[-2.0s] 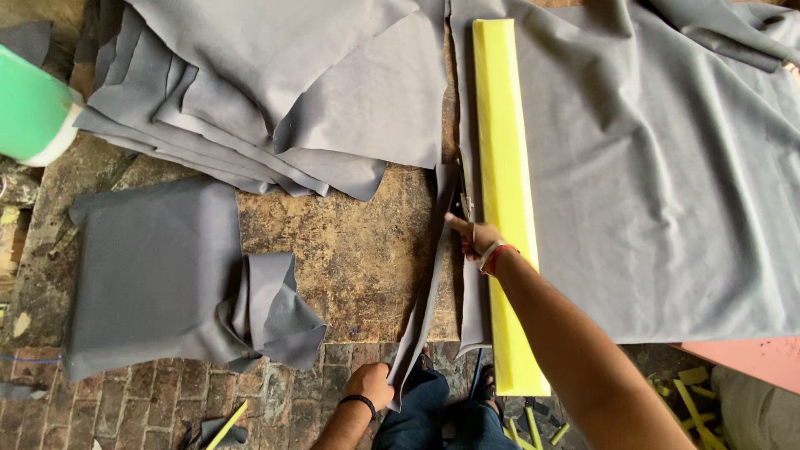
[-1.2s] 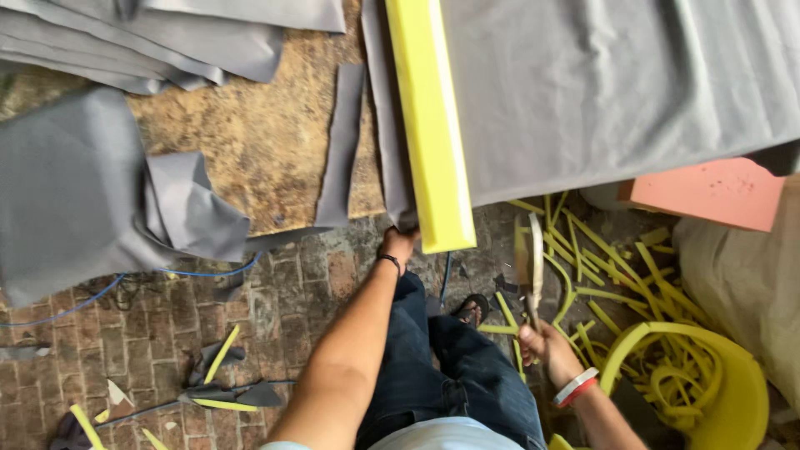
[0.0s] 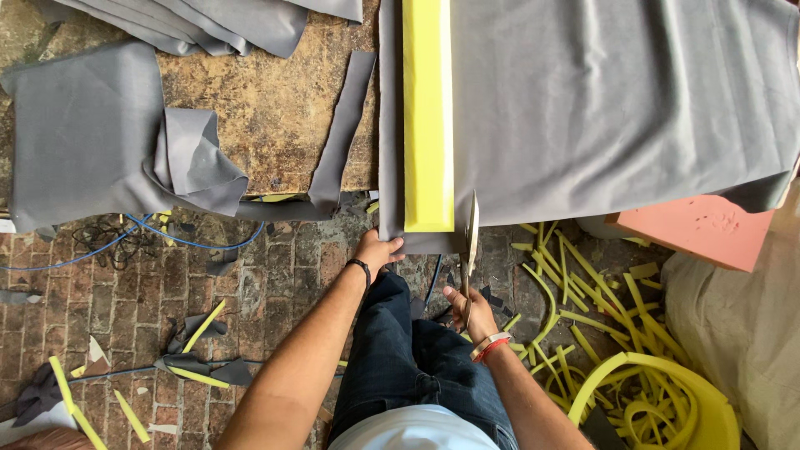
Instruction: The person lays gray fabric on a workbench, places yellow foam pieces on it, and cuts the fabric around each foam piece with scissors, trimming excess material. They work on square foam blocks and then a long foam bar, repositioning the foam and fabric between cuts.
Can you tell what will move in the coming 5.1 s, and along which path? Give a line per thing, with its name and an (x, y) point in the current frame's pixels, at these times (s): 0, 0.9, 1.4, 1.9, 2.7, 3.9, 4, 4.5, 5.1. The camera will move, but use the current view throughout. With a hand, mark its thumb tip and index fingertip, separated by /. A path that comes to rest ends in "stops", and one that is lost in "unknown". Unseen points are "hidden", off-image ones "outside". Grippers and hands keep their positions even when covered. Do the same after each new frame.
large metal scissors: (469, 260) (472, 225) (474, 189) (480, 188) (475, 138) (473, 69) (473, 56) (468, 21) outside
long yellow foam bar: (428, 100) (428, 100) (428, 100) (428, 100) (426, 79) (425, 45) (426, 45) (426, 41) (426, 20)
large gray fabric sheet: (600, 106) (596, 83) (601, 62) (613, 62) stops
left hand: (401, 238)/(402, 230) (401, 239)/(402, 232) (402, 251)/(400, 242) (391, 177)/(385, 161) (441, 159)/(438, 87) (433, 118)/(441, 38) (434, 119)/(442, 39) (436, 124)/(443, 48) (435, 127)/(444, 52)
right hand: (447, 288)/(453, 302) (451, 255)/(458, 271) (455, 210)/(462, 232) (458, 211)/(468, 233) (454, 159)/(462, 181) (453, 88)/(465, 112) (454, 78)/(467, 105) (447, 43)/(463, 70) (447, 3)/(464, 25)

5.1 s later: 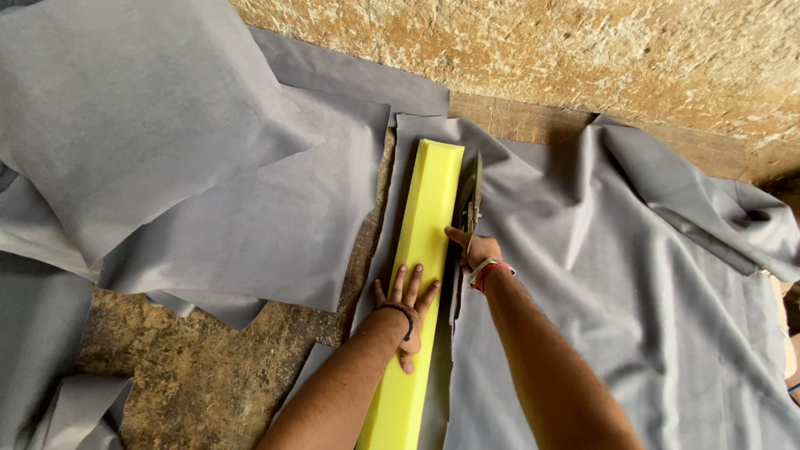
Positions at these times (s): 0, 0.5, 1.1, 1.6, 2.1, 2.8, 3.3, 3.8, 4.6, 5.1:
large metal scissors: (471, 212) (478, 184) (484, 134) (606, 238) (620, 204) (563, 370) (552, 358) (545, 355) (549, 345) (563, 344)
long yellow foam bar: (416, 281) (421, 277) (414, 277) (398, 281) (371, 287) (436, 294) (463, 303) (446, 293) (467, 307) (467, 307)
large gray fabric sheet: (612, 300) (612, 300) (612, 300) (612, 300) (571, 288) (628, 337) (628, 337) (628, 337) (628, 337) (611, 349)
wide gray fabric strip: hidden hidden (446, 297) (446, 297) (446, 297) (446, 297) (446, 297) (446, 297) (387, 333) outside
left hand: (407, 371)/(435, 280) (406, 379)/(435, 286) (400, 375)/(430, 283) (388, 361)/(415, 270) (395, 343)/(387, 286) (449, 360)/(411, 299) (487, 362)/(452, 315) (470, 347)/(436, 300) (362, 305)/(328, 288) outside
right hand: (449, 230)/(462, 254) (456, 192)/(467, 215) (461, 159)/(468, 174) (593, 261)/(608, 284) (601, 228)/(619, 256) (541, 401)/(549, 410) (533, 389)/(541, 400) (526, 386)/(535, 395) (530, 378)/(541, 385) (539, 376)/(545, 390)

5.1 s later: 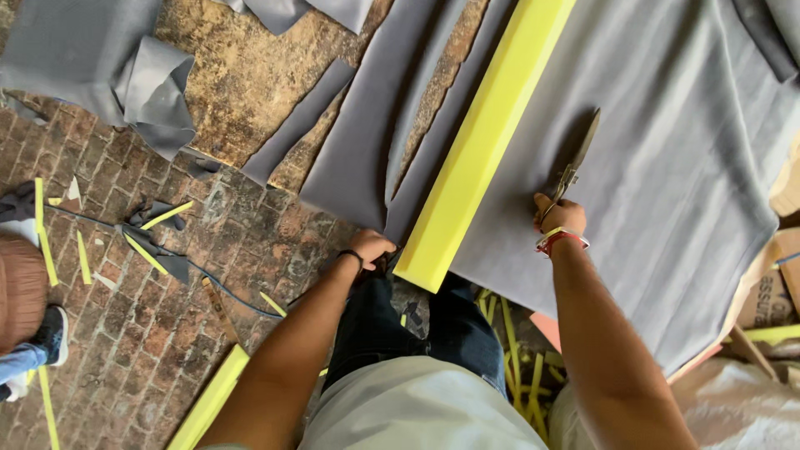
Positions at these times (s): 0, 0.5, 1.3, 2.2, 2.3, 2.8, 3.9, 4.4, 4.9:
large metal scissors: (570, 172) (503, 301) (486, 258) (478, 276) (478, 276) (480, 261) (470, 258) (457, 333) (446, 318)
long yellow foam bar: (494, 131) (494, 131) (502, 116) (503, 117) (504, 117) (499, 118) (494, 127) (484, 141) (484, 141)
large gray fabric sheet: (612, 169) (595, 233) (608, 192) (616, 171) (615, 172) (621, 175) (620, 174) (597, 222) (592, 225)
left hand: (397, 252)/(393, 250) (408, 250)/(411, 245) (396, 255)/(400, 243) (399, 253)/(404, 238) (398, 254)/(403, 239) (399, 257)/(404, 243) (397, 261)/(402, 245) (395, 259)/(399, 246) (389, 256)/(392, 243)
right hand: (536, 198)/(537, 213) (471, 316)/(468, 330) (452, 249)/(447, 261) (440, 270)/(436, 279) (442, 271)/(439, 279) (443, 269)/(444, 276) (435, 273)/(437, 275) (436, 360)/(435, 362) (418, 346)/(420, 344)

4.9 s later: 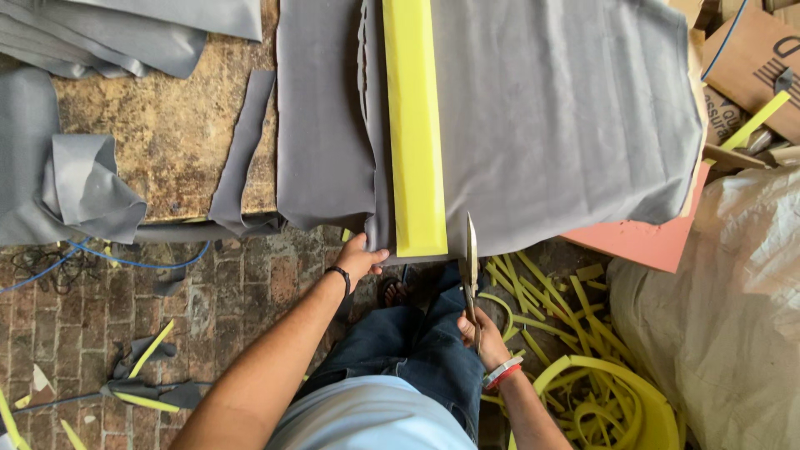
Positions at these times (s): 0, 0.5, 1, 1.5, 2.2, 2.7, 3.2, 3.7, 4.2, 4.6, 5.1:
large metal scissors: (470, 281) (472, 270) (470, 261) (470, 228) (468, 191) (460, 173) (454, 143) (460, 114) (459, 81) (453, 67) (449, 24)
long yellow foam bar: (415, 119) (415, 119) (415, 119) (415, 119) (415, 119) (404, 107) (400, 110) (409, 118) (409, 105) (409, 103) (407, 95)
large gray fabric sheet: (544, 125) (547, 110) (541, 103) (539, 87) (543, 66) stops
left hand: (388, 252)/(384, 241) (386, 258)/(384, 248) (386, 261)/(383, 249) (388, 264)/(385, 254) (401, 192)/(401, 176) (432, 198)/(422, 117) (428, 206)/(416, 125) (437, 204)/(424, 132) (429, 77)/(409, 41) (428, 86)/(407, 47) (428, 94)/(406, 56)
right hand: (460, 320)/(460, 321) (452, 305)/(462, 317) (450, 289)/(463, 308) (450, 252)/(459, 272) (448, 210)/(455, 232) (440, 196)/(450, 215) (434, 169)/(443, 189) (440, 132)/(450, 156) (440, 113)/(456, 135) (435, 87)/(446, 111) (432, 52)/(445, 78)

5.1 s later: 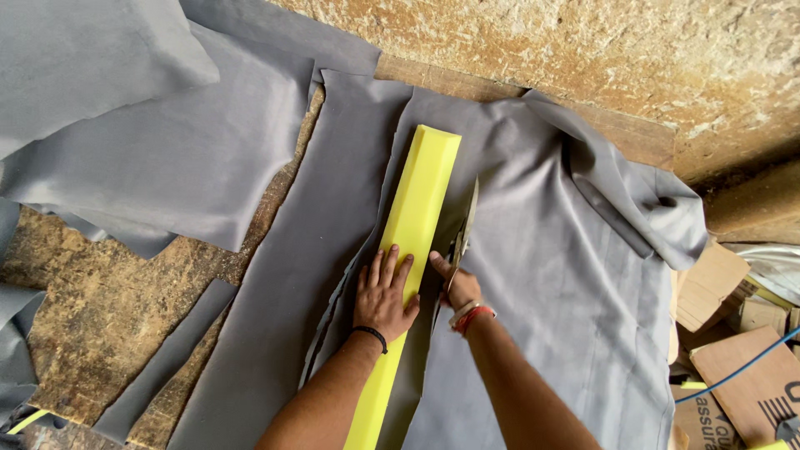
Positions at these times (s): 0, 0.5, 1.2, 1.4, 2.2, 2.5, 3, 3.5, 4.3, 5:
large metal scissors: (460, 240) (466, 217) (473, 173) (478, 159) (499, 139) (501, 133) (520, 180) (536, 354) (532, 362) (532, 362)
long yellow foam bar: (400, 278) (397, 276) (406, 259) (407, 258) (406, 257) (405, 258) (399, 261) (373, 307) (405, 286) (474, 308)
wide gray fabric strip: (298, 260) (298, 260) (298, 260) (298, 260) (298, 260) (298, 260) (298, 260) (289, 254) (261, 304) (261, 304)
wide gray fabric strip: hidden hidden hidden hidden (437, 261) (437, 261) (437, 261) (437, 261) (343, 281) (166, 441)
left hand: (415, 298)/(407, 254) (413, 302)/(404, 259) (425, 271)/(405, 235) (423, 274)/(405, 238) (421, 278)/(402, 242) (420, 275)/(402, 240) (419, 270)/(402, 235) (334, 327)/(316, 310) (268, 249)/(275, 248) (406, 393)/(405, 372)
right hand: (433, 262)/(439, 287) (440, 234)/(453, 260) (452, 189)/(463, 214) (454, 185)/(469, 204) (484, 172)/(508, 190) (488, 161)/(513, 180) (501, 221)/(508, 240) (516, 382)/(532, 376) (387, 340)/(403, 333) (461, 361)/(477, 360)

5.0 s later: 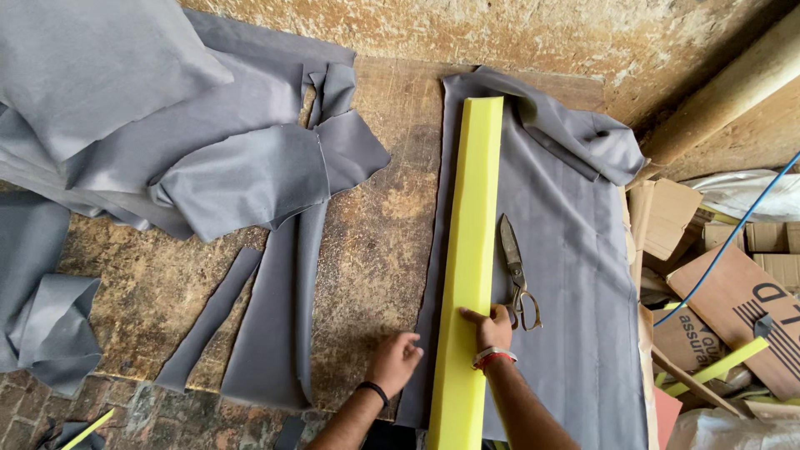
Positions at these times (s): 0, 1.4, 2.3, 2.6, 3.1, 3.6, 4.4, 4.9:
large metal scissors: (516, 275) (516, 275) (516, 275) (516, 275) (516, 275) (516, 275) outside outside
long yellow foam bar: (469, 269) (451, 264) (458, 284) (457, 297) (460, 267) (449, 284) stops
large gray fabric sheet: (538, 256) (531, 258) (534, 297) (535, 321) (538, 301) (522, 288) (520, 311) (521, 332)
left hand: (420, 352)/(416, 335) (421, 366)/(414, 338) (407, 421)/(398, 405) (406, 421)/(410, 411) (409, 416)/(408, 413) (392, 427)/(395, 416) (394, 423)/(398, 418) (396, 412)/(396, 408)
right hand: (463, 310)/(477, 310) (452, 294)/(462, 287) (447, 416)/(470, 408) (448, 418)/(469, 404) (449, 401)/(466, 387) (495, 302)/(504, 285) outside outside

